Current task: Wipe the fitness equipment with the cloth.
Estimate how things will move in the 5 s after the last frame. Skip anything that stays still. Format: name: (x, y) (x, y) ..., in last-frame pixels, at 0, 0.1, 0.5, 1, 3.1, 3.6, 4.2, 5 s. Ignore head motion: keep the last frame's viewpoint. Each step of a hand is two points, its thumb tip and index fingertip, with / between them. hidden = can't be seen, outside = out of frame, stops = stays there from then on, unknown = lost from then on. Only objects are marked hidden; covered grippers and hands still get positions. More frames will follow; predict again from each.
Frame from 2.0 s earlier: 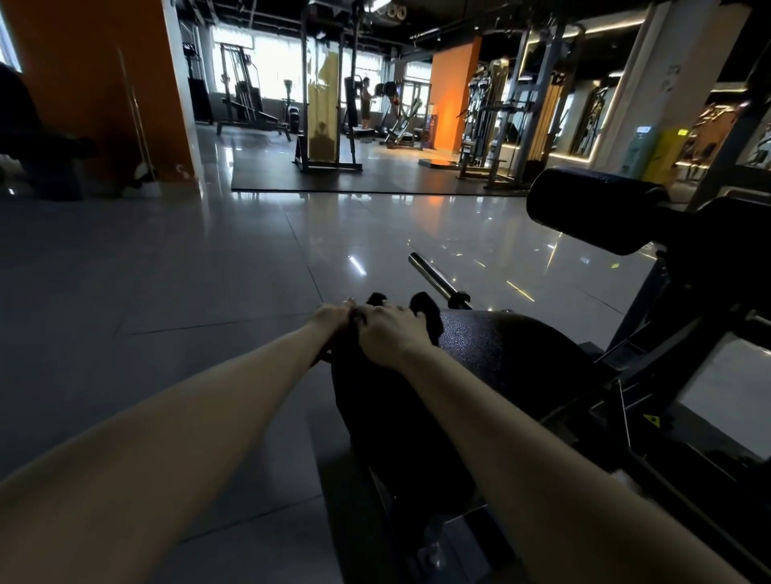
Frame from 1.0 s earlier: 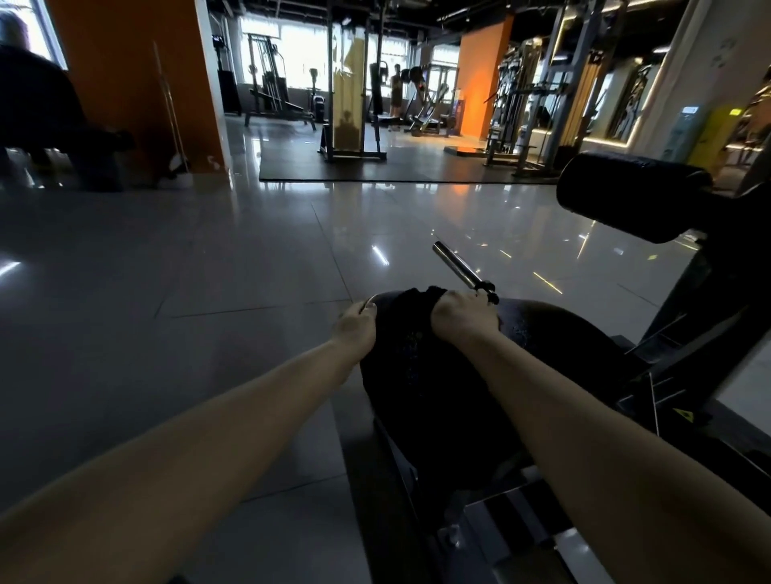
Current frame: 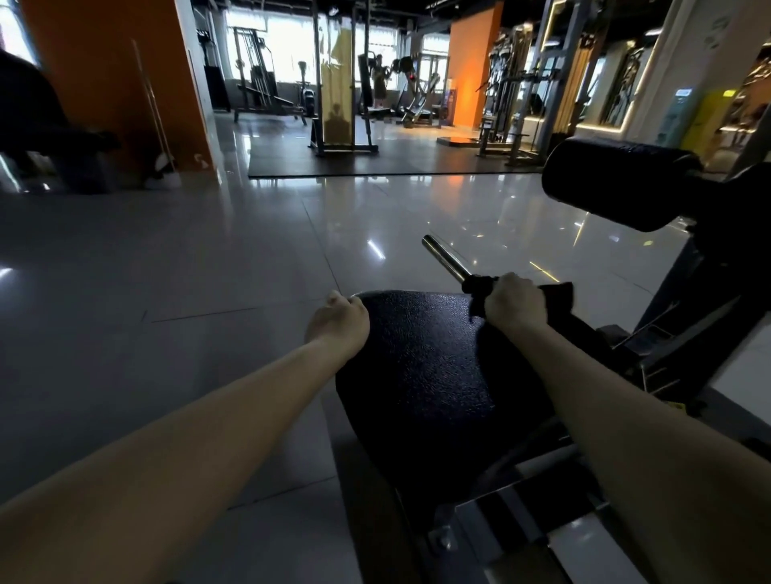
dark cleaning cloth: (520, 301) (448, 295) (489, 306) (361, 313) (519, 301) (599, 337) (606, 333) (531, 419)
right hand: (499, 298)/(496, 305) (434, 289)/(434, 294) (508, 302)/(508, 304) (364, 308)/(371, 325) (495, 285)/(509, 297) (598, 322)/(605, 331) (604, 329)/(622, 339) (523, 407)/(506, 426)

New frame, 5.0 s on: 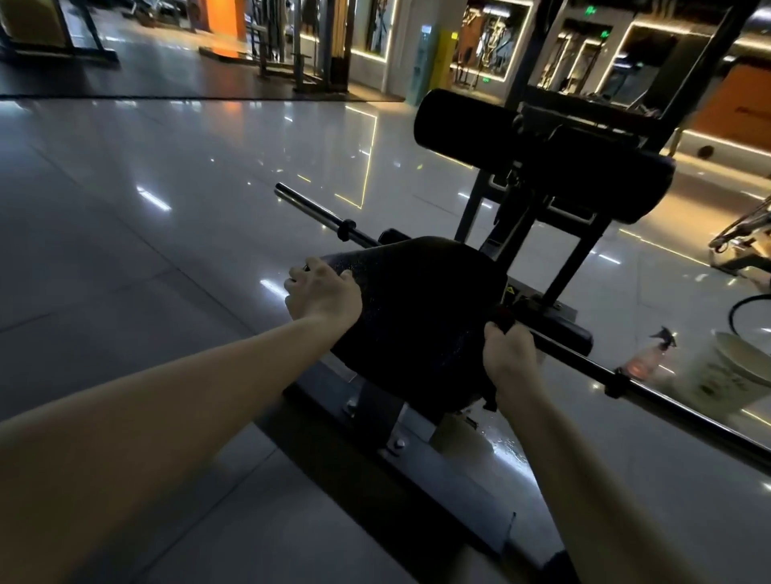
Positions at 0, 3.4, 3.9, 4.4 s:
dark cleaning cloth: (500, 328) hidden hidden (426, 238)
right hand: (491, 322)/(484, 338) (445, 281)/(465, 258) (446, 276)/(469, 265) (446, 275)/(468, 263)

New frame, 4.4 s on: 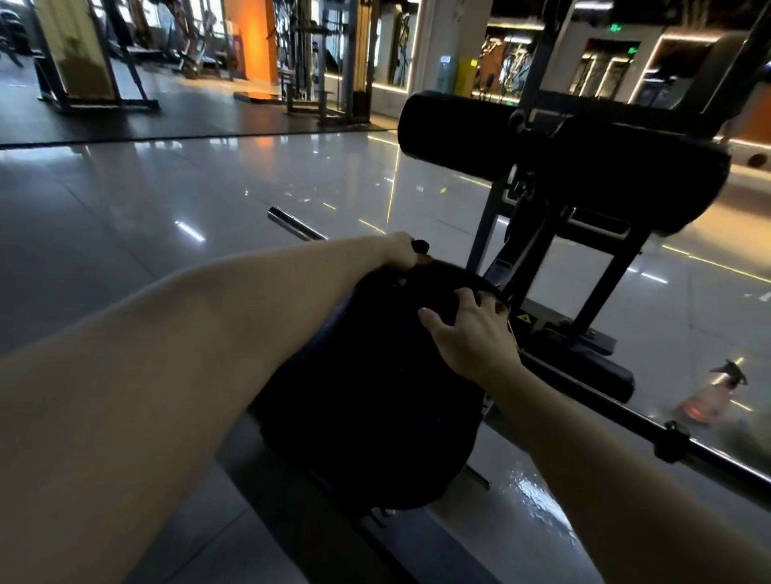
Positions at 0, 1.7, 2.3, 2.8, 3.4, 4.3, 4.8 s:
dark cleaning cloth: (410, 260) (399, 260) (299, 289) (250, 356) (329, 357) (515, 344) (448, 277)
left hand: (433, 262)/(412, 267) (406, 255)/(392, 262) (292, 270)/(277, 277) (239, 309)/(225, 343) (328, 247)/(359, 332) (348, 311)/(314, 287) (338, 304)/(312, 291)
right hand: (423, 305)/(456, 289) (426, 305)/(458, 291) (423, 306)/(456, 290) (425, 309)/(459, 294) (407, 283)/(395, 297) (508, 340)/(520, 327) (426, 283)/(426, 266)

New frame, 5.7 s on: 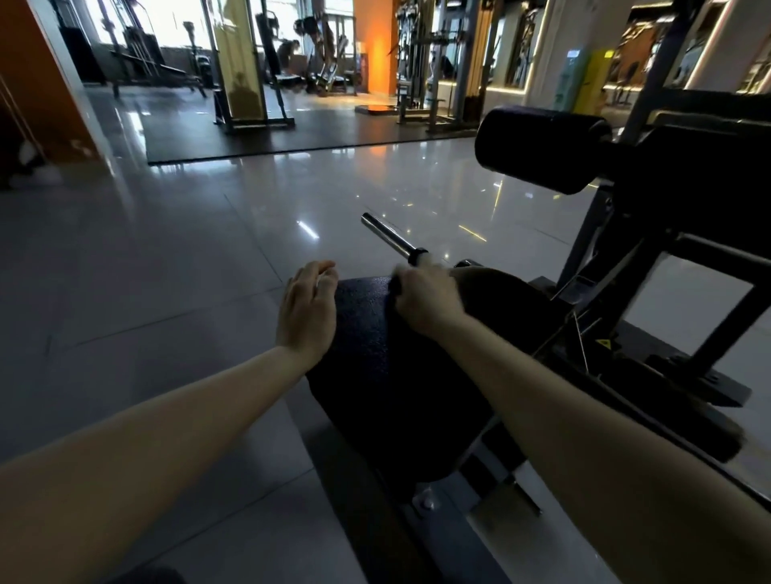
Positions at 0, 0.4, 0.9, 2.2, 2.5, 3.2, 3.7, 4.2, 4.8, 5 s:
dark cleaning cloth: (407, 289) (531, 286) (421, 346) (497, 314) (414, 322) (366, 306) (497, 271) (498, 270) (361, 403) (511, 319)
left hand: (329, 273)/(337, 268) (318, 278)/(325, 276) (321, 276)/(331, 284) (330, 277)/(335, 285) (330, 281)/(334, 289) (325, 274)/(334, 280) (316, 282)/(322, 289) stops
right hand: (401, 289)/(399, 275) (514, 287)/(513, 278) (415, 358)/(405, 330) (488, 322)/(481, 299) (402, 327)/(408, 311) (364, 313)/(365, 295) (481, 278)/(492, 268) (477, 277)/(482, 269) (363, 418)/(332, 384) (516, 326)/(489, 303)

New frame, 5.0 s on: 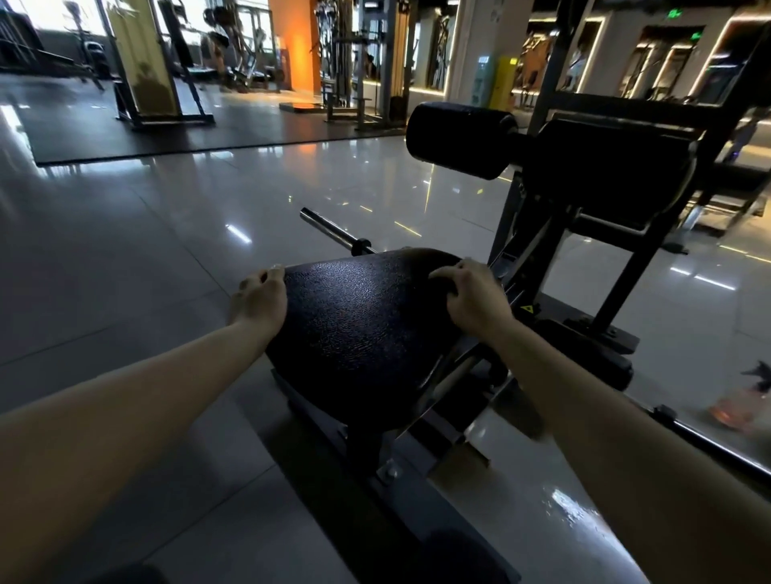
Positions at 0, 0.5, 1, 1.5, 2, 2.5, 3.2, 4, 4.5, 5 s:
dark cleaning cloth: (451, 288) (368, 352) (495, 272) (454, 245) (338, 244) (286, 249) (424, 245) (456, 80) (510, 87) (434, 97)
left hand: (268, 268)/(276, 279) (282, 275)/(279, 278) (288, 267)/(279, 283) (310, 284)/(294, 302) unknown
right hand: (455, 293)/(431, 276) (369, 360)/(341, 341) (492, 276)/(488, 268) (448, 251)/(438, 247) (330, 239)/(330, 245) (279, 238)/(289, 257) (408, 238)/(427, 240) (461, 75)/(456, 79) (501, 85)/(522, 87) (427, 99)/(436, 96)

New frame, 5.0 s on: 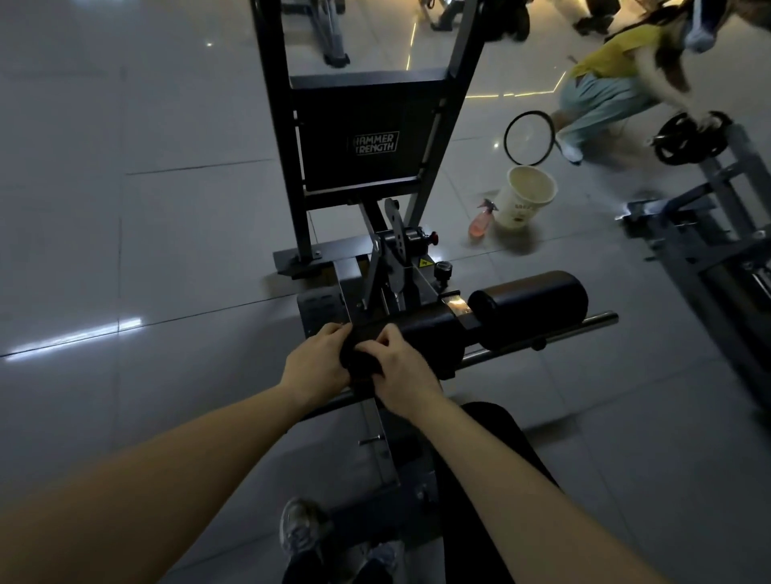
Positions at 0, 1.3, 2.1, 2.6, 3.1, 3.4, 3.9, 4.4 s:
dark cleaning cloth: (371, 356) (411, 323) (345, 352) (398, 326) (458, 306) (348, 347) (357, 341) (426, 309)
left hand: (363, 362)/(350, 319) (376, 379)/(353, 349) (353, 368)/(340, 346) (369, 381)/(341, 346) (369, 372)/(344, 347) (358, 363)/(342, 349) (366, 376)/(343, 345) (369, 375)/(341, 342)
right hand: (374, 369)/(360, 344) (406, 328)/(406, 313) (345, 364)/(335, 341) (398, 332)/(398, 313) (455, 312)/(460, 297) (363, 354)/(351, 328) (371, 346)/(364, 327) (421, 314)/(422, 304)

